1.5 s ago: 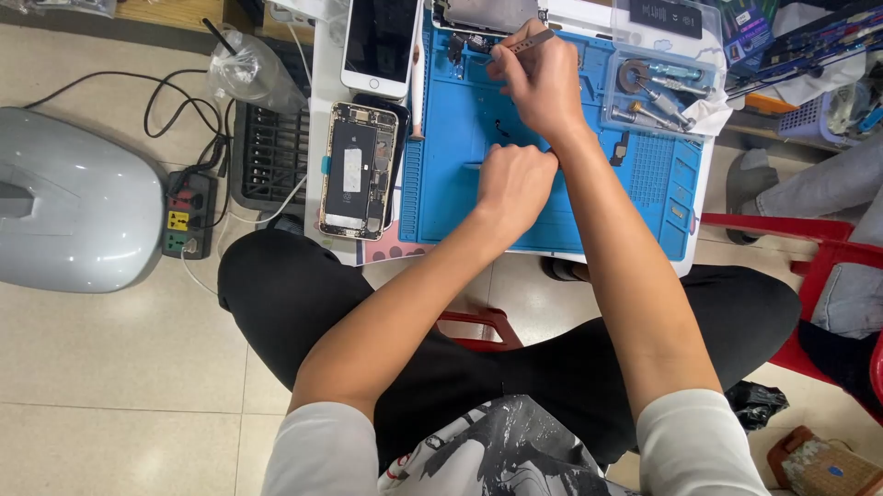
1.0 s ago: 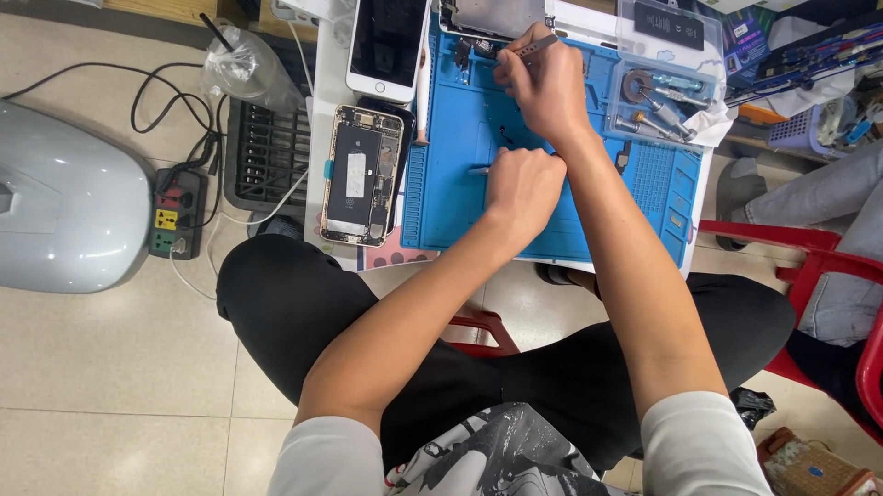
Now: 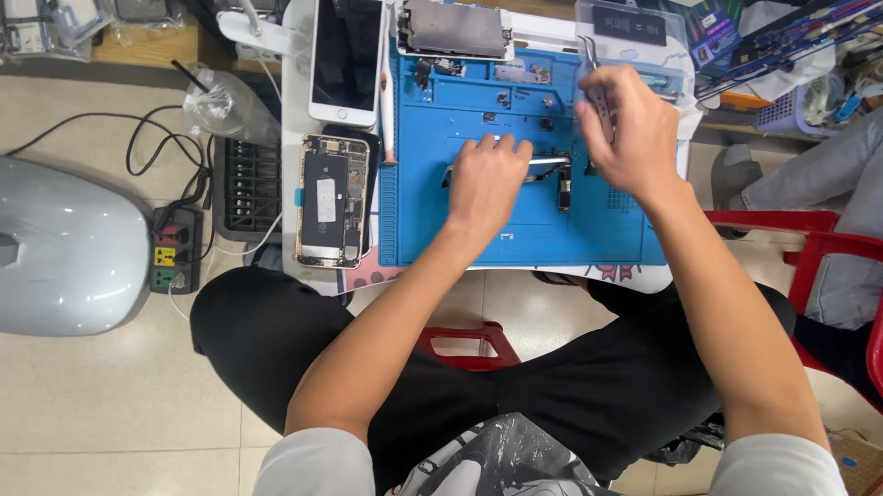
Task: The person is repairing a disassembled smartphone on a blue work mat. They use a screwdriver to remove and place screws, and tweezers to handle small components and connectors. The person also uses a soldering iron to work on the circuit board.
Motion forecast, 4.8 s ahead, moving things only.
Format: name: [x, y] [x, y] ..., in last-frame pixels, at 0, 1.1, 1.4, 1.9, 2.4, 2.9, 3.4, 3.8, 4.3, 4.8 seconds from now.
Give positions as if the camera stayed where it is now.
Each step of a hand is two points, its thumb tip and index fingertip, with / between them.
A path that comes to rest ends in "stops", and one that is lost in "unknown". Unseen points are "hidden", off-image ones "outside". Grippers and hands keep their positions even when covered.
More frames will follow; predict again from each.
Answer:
white phone housing: [508, 168] [513, 173] [513, 172] [513, 160] [510, 162] [504, 163] [501, 165] [499, 166] [498, 168] [483, 171]
curved metal tweezers: [599, 94] [646, 174] stops
silver precision screwdriver: [633, 112] [633, 112] [633, 107] [684, 109] [567, 165] [568, 160] [549, 163] [547, 162] [540, 156] hidden
left hand: [493, 171]/[514, 162] [517, 177]/[527, 154] [519, 174]/[527, 154] [516, 174]/[529, 141] [513, 169]/[532, 138] [504, 173]/[526, 141] [499, 161]/[524, 146] [499, 162]/[523, 146] [491, 160]/[512, 153] [446, 171]/[470, 157]
right hand: [585, 104]/[587, 86] [671, 120]/[669, 113] [651, 114]/[658, 107] [679, 110]/[677, 101] [572, 160]/[572, 165] [566, 154]/[567, 158] [547, 159]/[552, 162] [544, 157]/[552, 164] [541, 147]/[547, 153] [539, 147]/[529, 134]

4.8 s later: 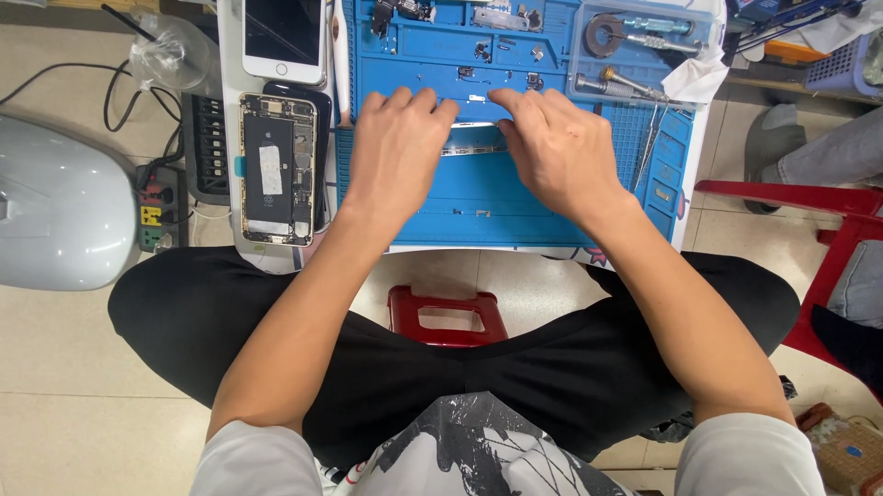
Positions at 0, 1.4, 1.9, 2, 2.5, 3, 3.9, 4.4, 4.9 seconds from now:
white phone housing: [453, 139] [451, 137] [450, 136] [450, 137] [452, 135] [472, 135] [467, 151] [468, 150] [469, 143]
curved metal tweezers: [647, 149] [647, 149] [647, 149] [647, 149] [647, 149] [647, 149] [647, 149] [649, 125] [587, 182]
silver precision screwdriver: hidden [515, 122] [514, 124] [512, 126] [542, 125] [665, 47] [644, 67] stops
left hand: [410, 138]/[437, 123] [404, 156]/[435, 109] [406, 152]/[436, 107] [407, 151]/[436, 108] [402, 151]/[434, 111] [446, 136]/[438, 126] [417, 153]/[439, 144] [415, 152]/[438, 152] [447, 151]/[447, 137]
right hand: [512, 113]/[498, 97] [513, 125]/[516, 116] [521, 136]/[514, 116] [505, 123]/[513, 122] [542, 120]/[527, 121] [690, 47]/[685, 41] [647, 127]/[648, 108] [672, 140]/[665, 118] [552, 179]/[567, 174]

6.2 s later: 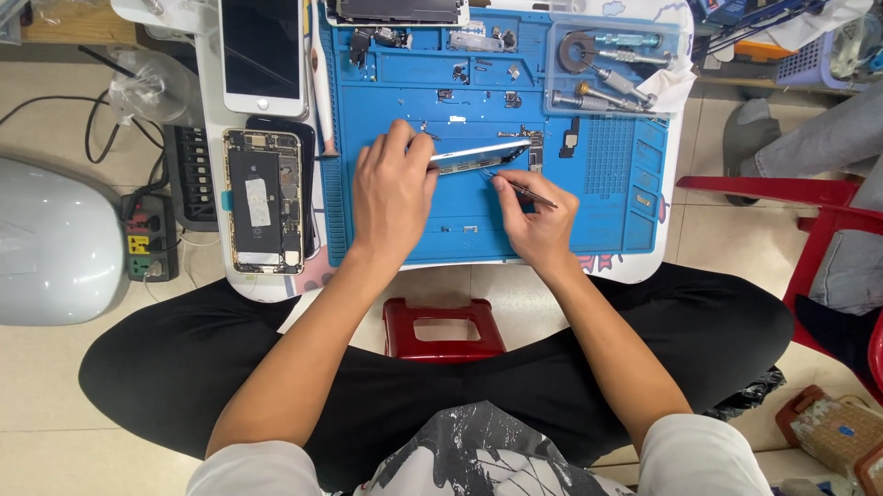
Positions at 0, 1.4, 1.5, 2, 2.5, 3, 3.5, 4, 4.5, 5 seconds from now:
curved metal tweezers: [523, 190] [510, 198] [505, 206] [504, 209] [503, 208] [501, 208] [497, 215] [499, 213] [499, 213] [493, 217]
right hand: [498, 173]/[494, 175] [486, 186]/[481, 187] [479, 193]/[473, 195] [479, 201]/[477, 199] [480, 201]/[478, 199] [479, 202]/[477, 200] [476, 208]/[474, 204] stops

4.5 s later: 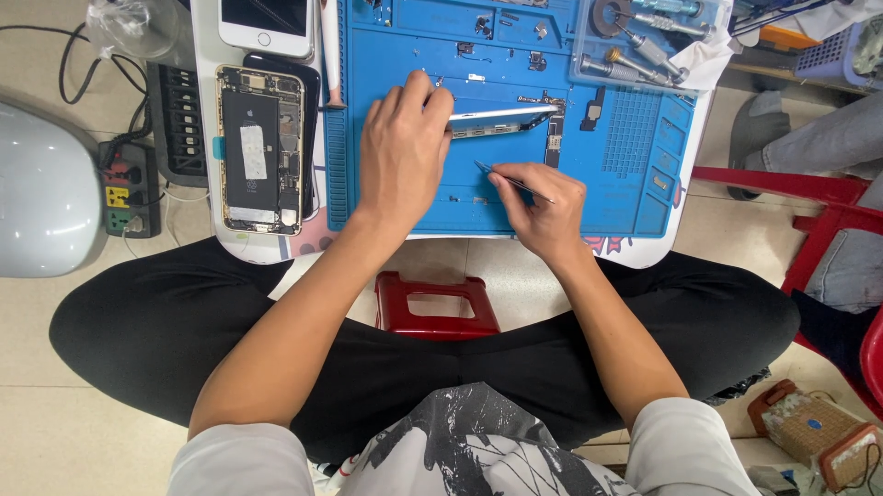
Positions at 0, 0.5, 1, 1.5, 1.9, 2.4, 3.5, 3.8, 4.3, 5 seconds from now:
curved metal tweezers: [516, 183] [510, 187] [518, 183] [527, 183] [537, 25] outside outside outside [661, 96] [660, 107]
left hand: [440, 128]/[441, 114] [440, 129]/[438, 116] [438, 126]/[438, 117] [431, 118]/[438, 112] [423, 135]/[438, 142] [431, 133]/[446, 151] [422, 138]/[440, 154] [418, 138]/[439, 149] [431, 126]/[440, 131] [458, 136]/[452, 123]
right hand: [493, 175]/[493, 171] [490, 180]/[489, 174] [493, 174]/[493, 170] [502, 177]/[500, 171] [492, 10]/[487, 20] outside/[413, 15] outside/[414, 2] outside/[410, 6] [632, 79]/[635, 83] [656, 122]/[693, 78]

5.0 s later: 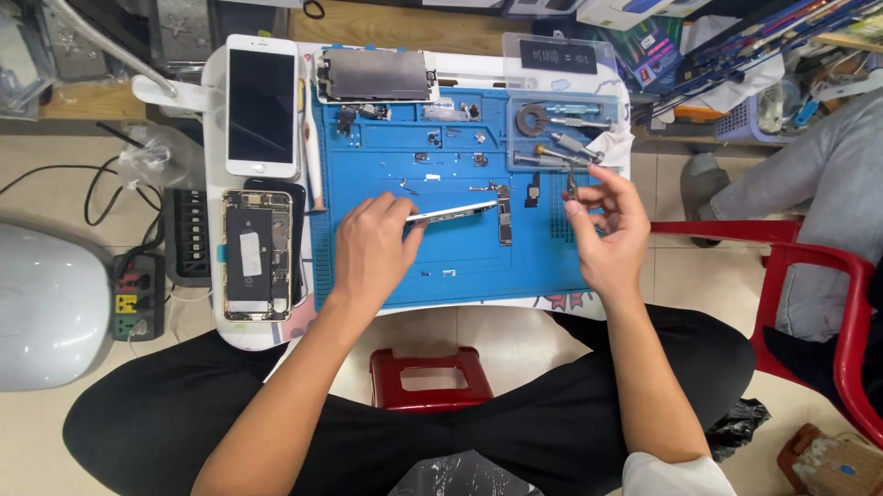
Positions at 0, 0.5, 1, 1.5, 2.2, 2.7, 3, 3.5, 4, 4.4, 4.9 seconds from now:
curved metal tweezers: [573, 190] [505, 233] [491, 228] [489, 228] [489, 227] [481, 237] [481, 237] [478, 239] [476, 239] [476, 239] [474, 182]
right hand: [572, 202]/[591, 168] [501, 233]/[494, 230] [497, 224]/[490, 227] [495, 226]/[490, 227] [496, 223]/[490, 227] [489, 236]/[484, 240] [489, 234]/[483, 237] [486, 236]/[480, 238] [486, 234]/[480, 238] [484, 235]/[478, 237] [486, 176]/[478, 176]

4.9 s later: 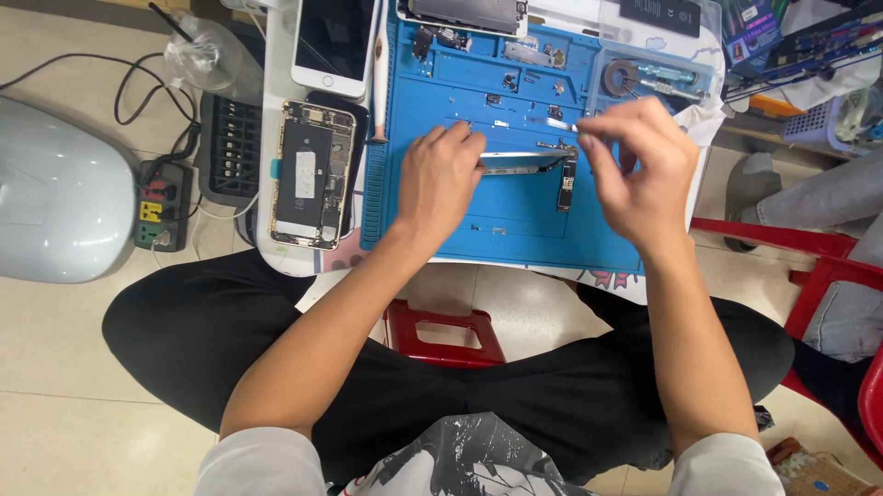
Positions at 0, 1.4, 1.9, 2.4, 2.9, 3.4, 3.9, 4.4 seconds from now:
curved metal tweezers: [579, 130] [573, 44] [678, 175] [662, 182] [672, 184] stops
silver precision screwdriver: [657, 112] [657, 112] [657, 112] [657, 112] [664, 112] [760, 110] outside [880, 116]
left hand: [476, 170]/[473, 161] [476, 161]/[477, 157] [474, 168]/[477, 158] [473, 170]/[472, 161] [470, 171]/[468, 173] [469, 168]/[474, 170] [461, 171]/[472, 156] [471, 158]/[488, 149]
right hand: [584, 127]/[577, 125] [581, 54]/[576, 46] [678, 164]/[681, 162] [665, 157]/[682, 168] [666, 114]/[676, 108] [747, 110]/[760, 95] outside [861, 99]/[862, 95]

